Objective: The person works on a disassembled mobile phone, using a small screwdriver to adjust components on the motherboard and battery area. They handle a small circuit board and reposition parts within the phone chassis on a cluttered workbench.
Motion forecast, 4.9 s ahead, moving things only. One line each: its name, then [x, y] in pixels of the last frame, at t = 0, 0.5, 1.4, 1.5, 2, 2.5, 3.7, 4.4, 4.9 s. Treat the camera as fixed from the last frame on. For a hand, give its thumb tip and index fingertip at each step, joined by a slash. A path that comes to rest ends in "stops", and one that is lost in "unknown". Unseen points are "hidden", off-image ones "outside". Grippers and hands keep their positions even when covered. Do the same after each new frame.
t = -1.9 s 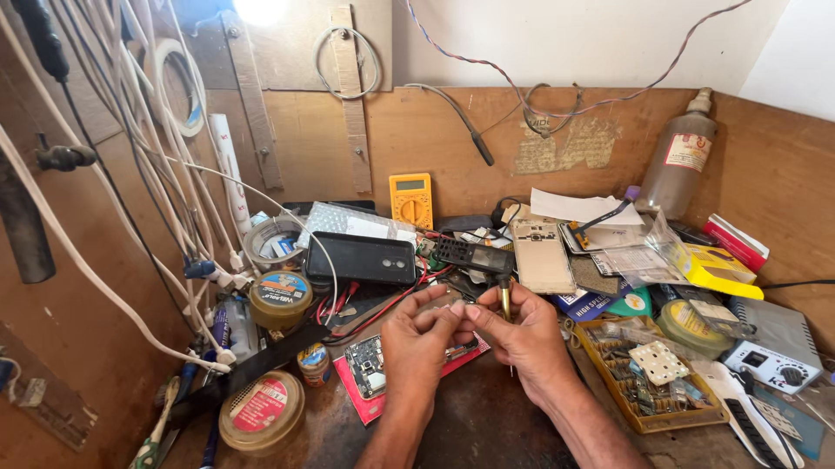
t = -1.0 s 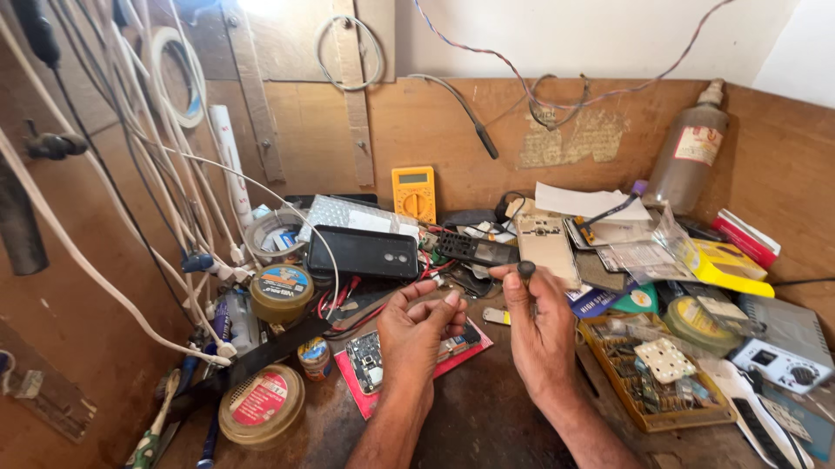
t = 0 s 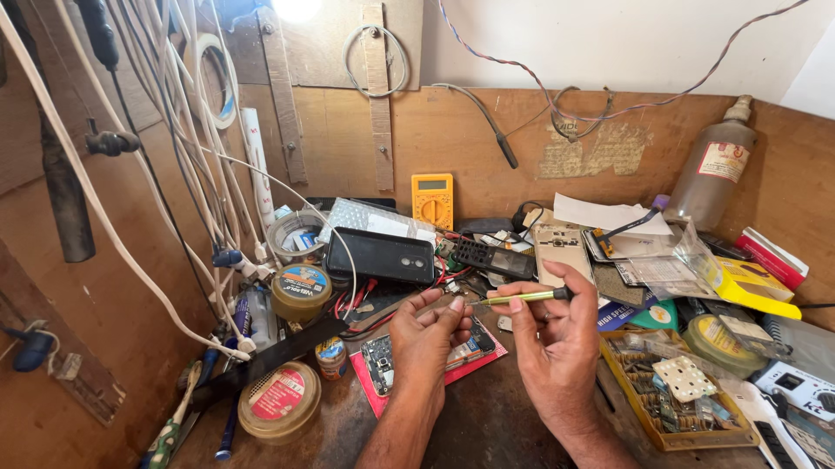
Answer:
small yellow-green screwdriver with black cap: [522, 297] [516, 298] [524, 296] [524, 296] [528, 294] [526, 295] [502, 302] [469, 290] [473, 281]
left hand: [460, 300]/[440, 291] [460, 300]/[441, 293] [462, 300]/[445, 294] [462, 300]/[446, 293] [446, 295]/[446, 295] [467, 336]/[432, 292] [475, 353]/[440, 298] stops
right hand: [516, 300]/[547, 260] [512, 301]/[540, 263] [509, 297]/[541, 268] [512, 295]/[543, 265] [519, 293]/[552, 262] [512, 294]/[543, 259] [493, 303]/[514, 266] [461, 297]/[458, 262] [460, 292]/[479, 272]

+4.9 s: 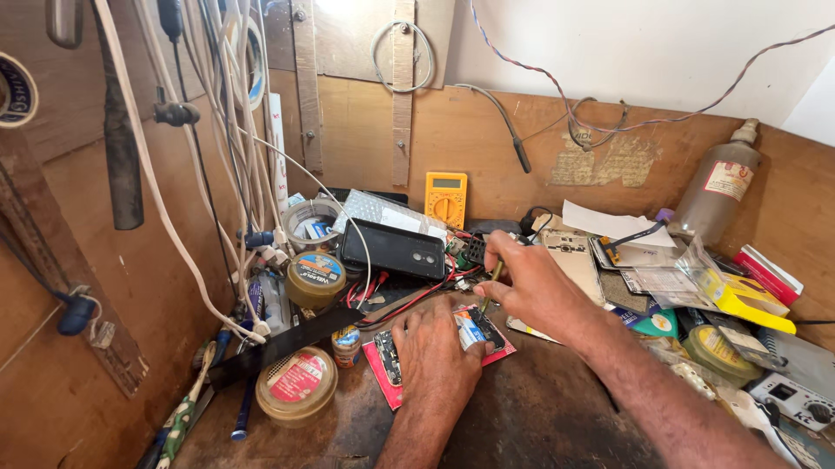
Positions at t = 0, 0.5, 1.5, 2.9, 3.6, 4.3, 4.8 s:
small yellow-green screwdriver with black cap: [493, 279] [488, 289] [487, 294] [486, 299] [486, 300] [481, 300] [493, 284]
right hand: [480, 289]/[500, 270] [472, 278]/[499, 268] [482, 286]/[498, 274] [488, 297]/[498, 276] [480, 293]/[494, 275] [497, 293]/[490, 283] [494, 298]/[495, 289]

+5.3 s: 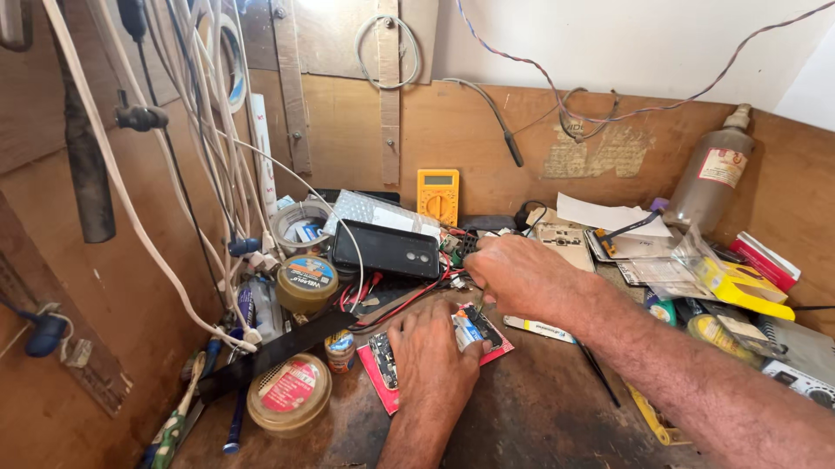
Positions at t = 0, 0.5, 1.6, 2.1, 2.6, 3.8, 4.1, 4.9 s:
small yellow-green screwdriver with black cap: [484, 297] hidden hidden hidden hidden [571, 323] [569, 323] [555, 320]
right hand: [489, 300]/[490, 284] [486, 301]/[492, 283] [492, 284]/[492, 277] [486, 295]/[489, 283] [487, 302]/[498, 293] [550, 330]/[569, 330] [541, 333]/[568, 337] [553, 332]/[567, 330]

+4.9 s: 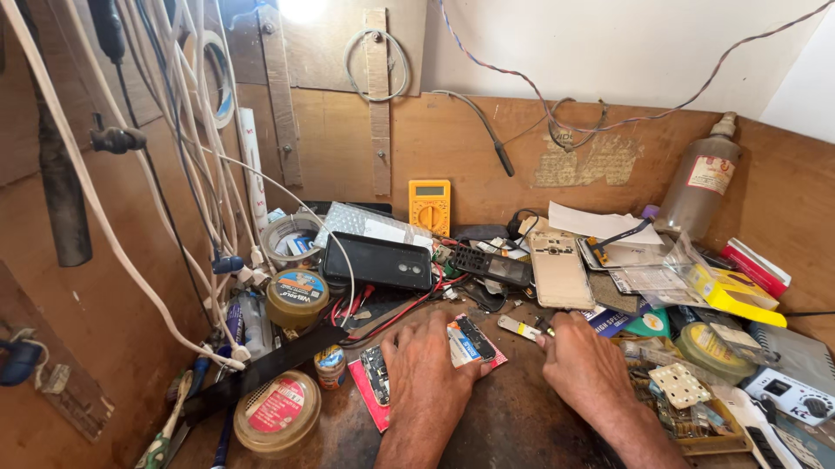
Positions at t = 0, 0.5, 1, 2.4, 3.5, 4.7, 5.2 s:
small yellow-green screwdriver with black cap: [549, 331] [505, 311] [489, 313] [502, 322] [507, 321] [502, 321] [497, 317]
opened smartphone with exposed battery and motherboard: [429, 358] [427, 357] [427, 358] [427, 359] [427, 368] [445, 381] [455, 389]
left hand: [488, 371]/[449, 314] [480, 375]/[451, 312] [480, 377]/[449, 315] [479, 377]/[453, 315] [479, 367]/[440, 315] [460, 321]/[452, 319] [449, 318]/[451, 322]
right hand: [547, 343]/[562, 341] [488, 313]/[496, 320] [471, 312]/[479, 313] [482, 321]/[494, 327] [492, 319]/[504, 326] [480, 323]/[478, 333] [475, 319]/[475, 327]

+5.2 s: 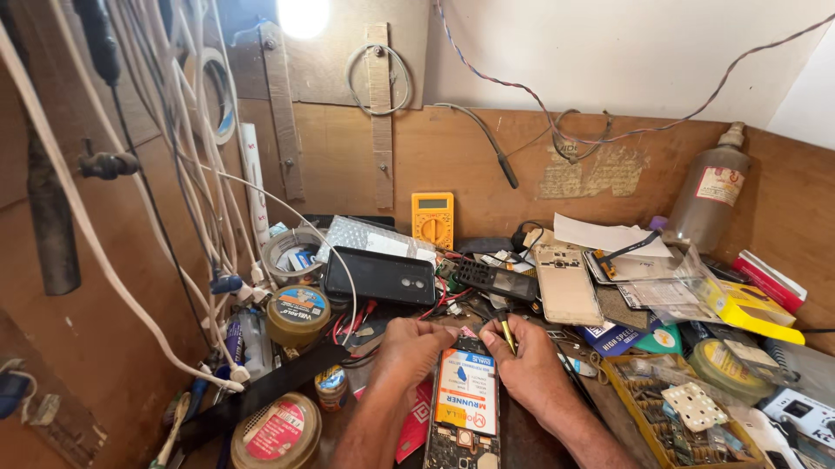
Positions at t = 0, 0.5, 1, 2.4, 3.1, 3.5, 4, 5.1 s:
small yellow-green screwdriver with black cap: [508, 335] [494, 328] [492, 332] [532, 299] [511, 297] [498, 309] stops
right hand: [484, 336]/[484, 344] [468, 336]/[469, 336] [464, 337]/[465, 334] [545, 276]/[523, 275] [498, 301]/[534, 260] [488, 312]/[513, 267] stops

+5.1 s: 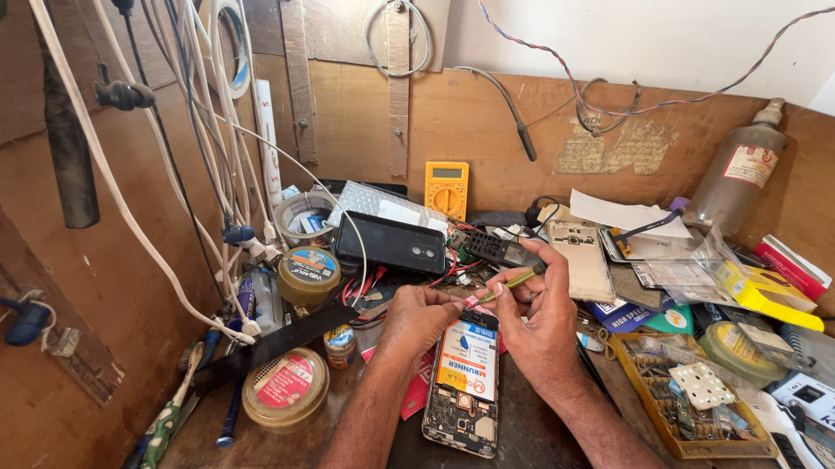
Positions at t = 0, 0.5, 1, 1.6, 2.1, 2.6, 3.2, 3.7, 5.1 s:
small yellow-green screwdriver with black cap: [508, 284] [496, 281] [492, 274] [477, 286] [476, 283] [479, 287] [482, 279] [482, 284] [477, 288]
right hand: [498, 286]/[523, 242] [482, 284]/[502, 248] [477, 273]/[502, 257] [470, 286]/[483, 264] [483, 282]/[497, 272] [473, 278]/[500, 269] [484, 284]/[486, 258] [479, 276]/[509, 269] [481, 280]/[496, 268]

